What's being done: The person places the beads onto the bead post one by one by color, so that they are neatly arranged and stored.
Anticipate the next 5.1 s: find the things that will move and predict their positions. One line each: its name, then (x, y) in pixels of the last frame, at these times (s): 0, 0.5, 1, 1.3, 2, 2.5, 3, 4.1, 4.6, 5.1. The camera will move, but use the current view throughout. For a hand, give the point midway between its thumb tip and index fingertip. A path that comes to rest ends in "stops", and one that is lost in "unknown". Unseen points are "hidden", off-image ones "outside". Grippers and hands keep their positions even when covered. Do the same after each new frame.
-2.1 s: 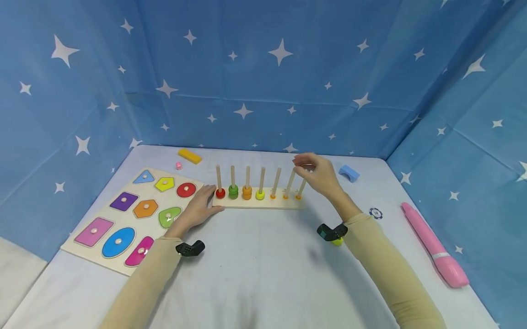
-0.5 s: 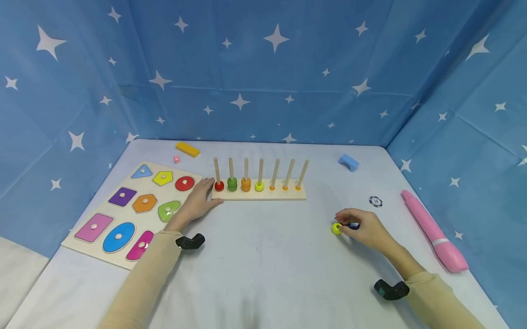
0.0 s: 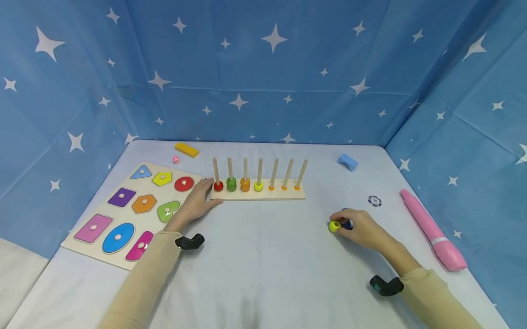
yellow bead: (334, 227) (330, 196) (317, 160) (300, 155) (266, 157) (262, 157) (258, 183) stops
right hand: (337, 225) (334, 195) (321, 157) (303, 152) (267, 155) (263, 155) (264, 154) (334, 172) (350, 201) (348, 209)

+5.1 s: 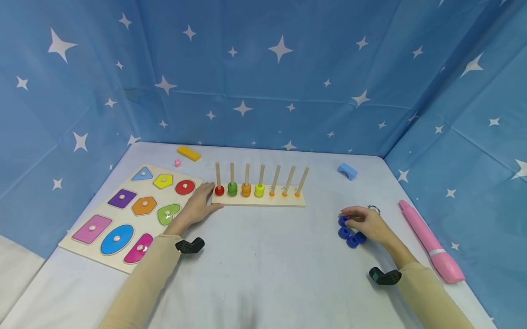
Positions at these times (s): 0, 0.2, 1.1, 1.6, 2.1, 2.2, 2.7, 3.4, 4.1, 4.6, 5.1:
dark blue bead: (343, 221) (340, 211) (299, 160) (280, 162) (272, 192) stops
dark blue bead: (361, 237) (361, 237) (361, 237) (361, 237) (361, 237) (361, 237) (361, 237) (361, 237) (362, 237) (351, 213) (324, 175)
right hand: (348, 217) (345, 207) (305, 157) (284, 158) (285, 157) (289, 156) (322, 167) (349, 215) (367, 236) (358, 209) (330, 172)

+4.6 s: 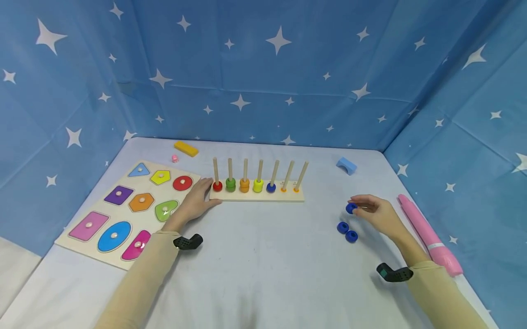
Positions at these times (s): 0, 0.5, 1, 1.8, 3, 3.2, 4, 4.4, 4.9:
dark blue bead: (351, 208) (323, 171) (286, 159) (272, 184) stops
dark blue bead: (343, 228) (343, 228) (343, 228) (343, 228) (343, 228) (343, 228) (341, 210) (330, 172) (288, 156)
right hand: (358, 204) (330, 168) (292, 155) (290, 152) (347, 209) (348, 216) (345, 204) (334, 166) (291, 152)

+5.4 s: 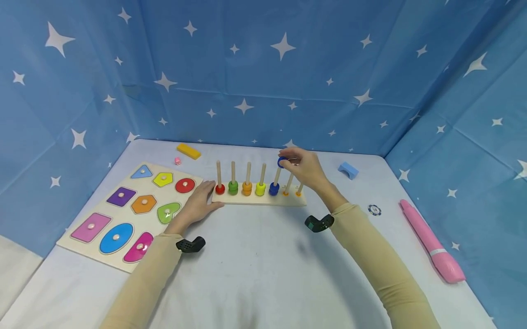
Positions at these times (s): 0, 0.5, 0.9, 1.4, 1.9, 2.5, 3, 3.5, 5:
dark blue bead: (282, 162) (280, 164) (276, 182) stops
dark blue bead: (354, 241) (354, 241) (354, 241) (354, 241) (354, 241) (352, 240) (341, 206) (313, 169) (278, 178)
right hand: (284, 158) (283, 158) (305, 153) (341, 185) (354, 224) (356, 237) (346, 204) (319, 166) (313, 165)

